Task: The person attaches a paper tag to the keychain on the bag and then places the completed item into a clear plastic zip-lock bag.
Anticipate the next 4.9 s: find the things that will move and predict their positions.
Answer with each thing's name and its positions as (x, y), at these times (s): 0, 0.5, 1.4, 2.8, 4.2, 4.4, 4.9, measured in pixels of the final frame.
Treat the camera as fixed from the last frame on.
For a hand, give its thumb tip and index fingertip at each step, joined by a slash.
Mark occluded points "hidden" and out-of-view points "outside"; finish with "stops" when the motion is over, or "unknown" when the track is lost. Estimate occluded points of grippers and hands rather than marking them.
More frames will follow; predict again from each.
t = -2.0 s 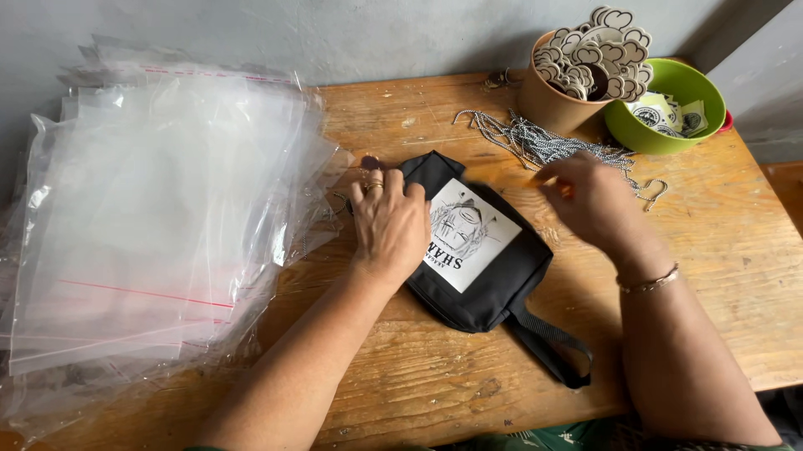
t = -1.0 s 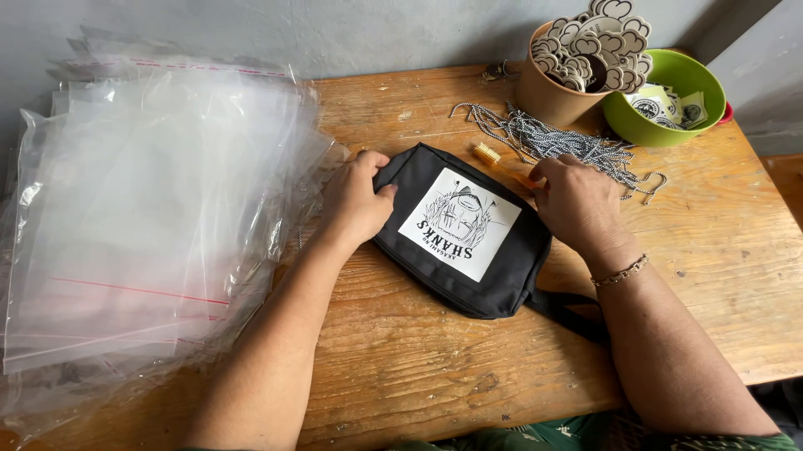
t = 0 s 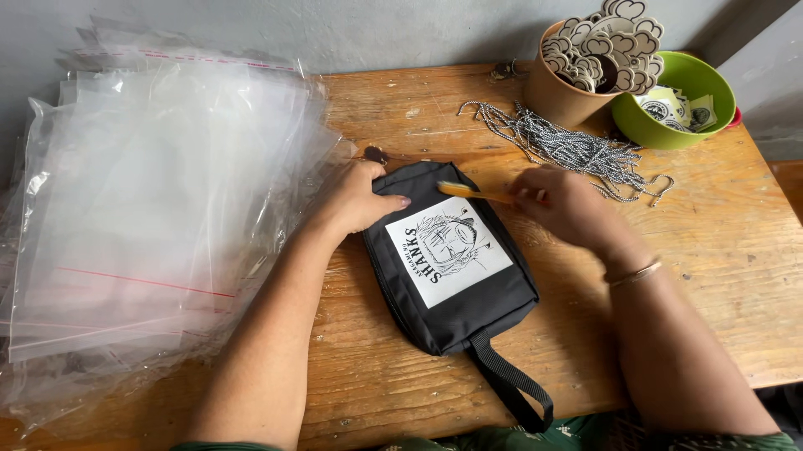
black zip pouch with white printed patch: (449, 256) (432, 244) (434, 241) (415, 226) (427, 204) (431, 210) (427, 214)
orange toothbrush: (504, 198) (530, 269) (549, 158) (536, 168) (464, 229) (541, 151) (554, 165)
left hand: (401, 202)/(387, 186) (454, 208)/(423, 167) (451, 223)/(454, 177) (473, 238)/(453, 240) (414, 173)/(415, 170) (421, 175)/(421, 172) (422, 177)/(417, 188)
right hand: (519, 204)/(512, 193) (541, 263)/(540, 263) (549, 164)/(557, 153) (545, 176)/(546, 177) (475, 224)/(478, 216) (547, 154)/(555, 145) (562, 167)/(569, 160)

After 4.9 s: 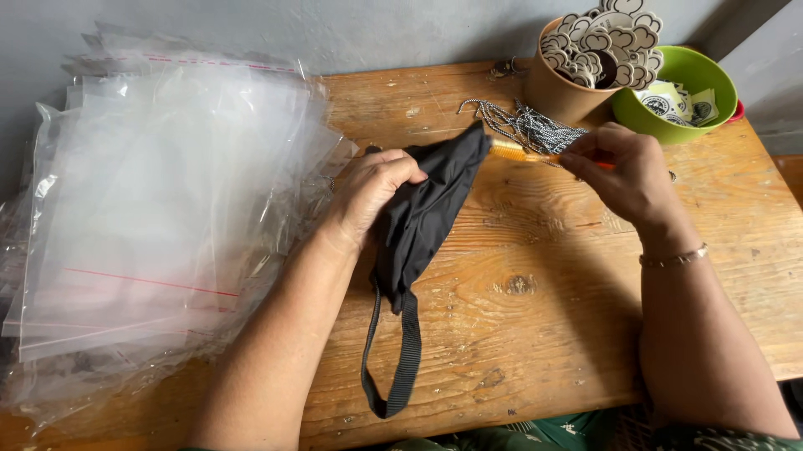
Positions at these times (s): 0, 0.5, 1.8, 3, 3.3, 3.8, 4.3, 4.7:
black zip pouch with white printed patch: (424, 210) (424, 209) (443, 212) (452, 218) (457, 220) (457, 219) (430, 216) (443, 234)
orange toothbrush: (552, 159) (532, 173) (547, 163) (461, 217) (492, 153) (460, 206) (482, 185) (507, 174)
left hand: (419, 174)/(414, 186) (419, 175)/(414, 184) (486, 226)/(460, 206) (502, 282)/(505, 234) (499, 284)/(505, 231) (506, 277)/(513, 228) (479, 226)/(416, 173) (495, 245)/(426, 197)
right hand: (560, 161)/(567, 155) (541, 177)/(546, 172) (556, 164)/(562, 165) (479, 216)/(470, 209) (509, 159)/(506, 152) (477, 207)/(472, 197) (500, 189)/(501, 181) (516, 171)/(518, 167)

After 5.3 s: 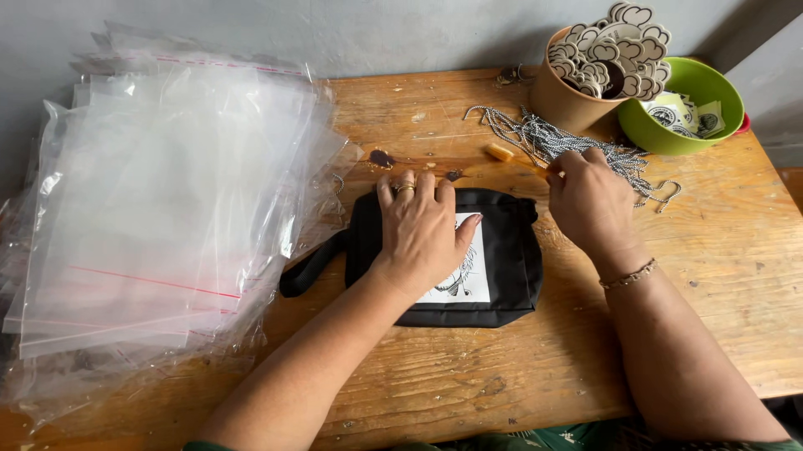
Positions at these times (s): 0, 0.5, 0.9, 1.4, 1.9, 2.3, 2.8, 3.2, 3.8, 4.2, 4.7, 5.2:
black zip pouch with white printed patch: (444, 257) (436, 253) (412, 271) (424, 269) (431, 266) (430, 268) (433, 269) (434, 270) (429, 270) (430, 277) (426, 279) (442, 270)
left hand: (473, 218)/(444, 191) (432, 188)/(425, 188) (473, 195)/(466, 164) (474, 225)/(477, 179) (473, 205)/(462, 199) (468, 203)/(466, 206) (458, 206)/(448, 217) (470, 210)/(459, 230) (493, 215)/(482, 208) (493, 227)/(491, 220) (488, 236)/(480, 245) (500, 210)/(492, 214)
right hand: (548, 180)/(553, 175) (530, 179)/(521, 198) (476, 234)/(480, 217) (480, 228)/(484, 199) (498, 213)/(496, 192) (496, 216)/(495, 194) (499, 216)/(497, 194) (497, 219)/(498, 197) (499, 217)/(492, 196) (513, 192)/(502, 205) (516, 201)/(504, 218) (522, 191)/(507, 209)

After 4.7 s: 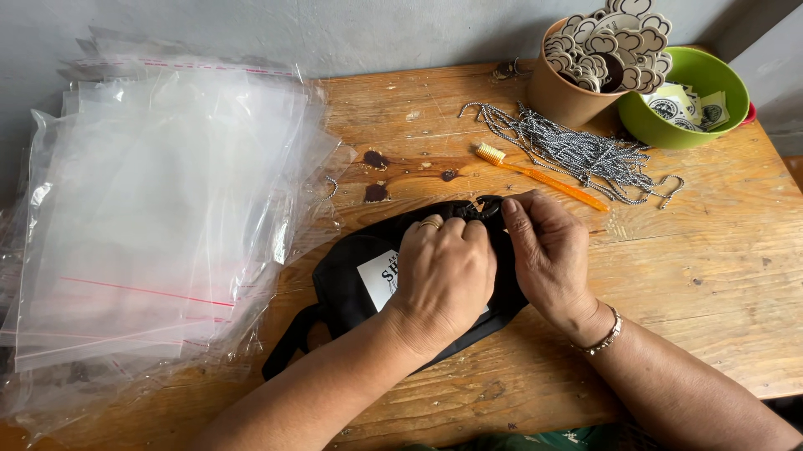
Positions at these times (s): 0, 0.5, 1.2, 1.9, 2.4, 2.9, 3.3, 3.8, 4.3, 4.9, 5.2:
black zip pouch with white printed patch: (420, 283) (435, 276) (433, 275) (430, 273) (427, 274) (426, 275) (425, 275) (421, 276) (419, 265) (424, 257) (423, 257)
left hand: (483, 238)/(475, 248) (494, 213)/(486, 217) (489, 214)/(483, 214) (484, 210)/(478, 207) (484, 209)/(473, 205) (481, 212)/(474, 205) (479, 209)/(471, 201) (467, 211)/(471, 211) (452, 194)/(453, 185) (462, 188)/(463, 178) (463, 188)/(461, 175)
right hand: (511, 202)/(500, 219) (516, 193)/(501, 211) (508, 200)/(501, 215) (503, 194)/(496, 211) (499, 194)/(493, 209) (495, 194)/(489, 203) (493, 192)/(485, 201) (482, 192)/(474, 200) (512, 166)/(512, 163) (545, 165)/(551, 163) (571, 131)/(578, 134)

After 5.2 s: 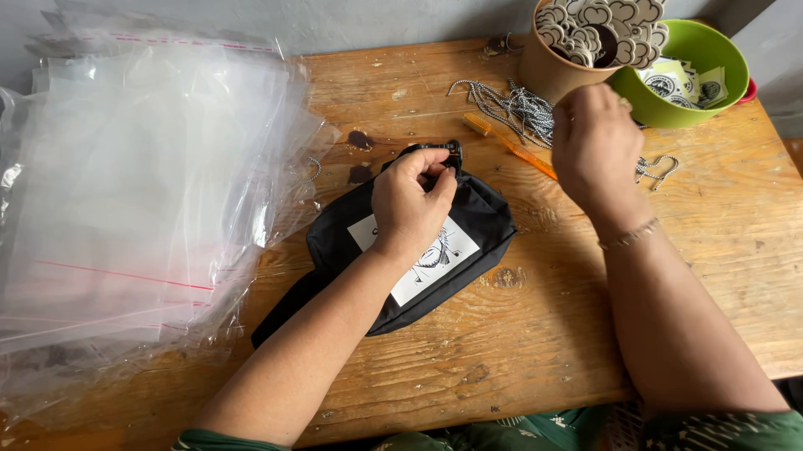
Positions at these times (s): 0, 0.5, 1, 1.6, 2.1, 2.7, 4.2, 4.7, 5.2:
black-and-white twisted string: hidden (518, 209) (498, 192) (483, 179) (474, 181) (495, 173) hidden hidden hidden
left hand: (451, 170)/(449, 156) (466, 183)/(472, 178) (476, 175)/(479, 181) (477, 178)/(467, 170) (466, 180)/(465, 173) (474, 191)/(471, 159) (562, 47)/(569, 50) (552, 28)/(557, 42) (564, 28)/(558, 43)
right hand: (564, 110)/(571, 114) (522, 198)/(520, 211) (482, 183)/(485, 185) (490, 172)/(489, 177) (481, 183)/(482, 176) (494, 181)/(492, 164) (580, 59)/(594, 64) (595, 53)/(598, 70) (588, 48)/(595, 64)

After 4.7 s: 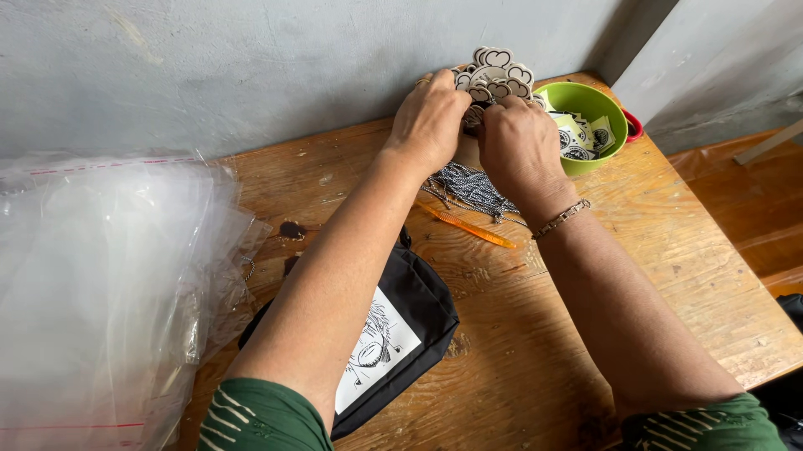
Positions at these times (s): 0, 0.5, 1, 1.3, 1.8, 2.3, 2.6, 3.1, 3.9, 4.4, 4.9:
black-and-white twisted string: hidden hidden hidden (503, 206) (531, 214) (578, 228) hidden hidden (455, 305) hidden hidden
skull-and-crossbones paper tag: hidden hidden hidden hidden (482, 108) (456, 191) (397, 215) (287, 240) (358, 266) (335, 284) (345, 311)
left hand: (448, 105)/(456, 115) (457, 106)/(456, 117) (444, 104)/(454, 117) (462, 109)/(467, 107) (470, 89)/(481, 80) (461, 170)/(462, 166) (390, 206)/(385, 179) (121, 194)/(307, 232) (344, 292)/(335, 264) (316, 317)/(264, 270) (351, 301)/(358, 263)
right hand: (489, 123)/(496, 136) (481, 121)/(491, 132) (491, 130)/(493, 136) (493, 116)/(500, 124) (493, 105)/(499, 105) (489, 159)/(505, 186) (450, 176)/(457, 212) (336, 283)/(332, 244) (413, 263)/(429, 288) (404, 272)/(411, 286) (433, 241)/(395, 227)

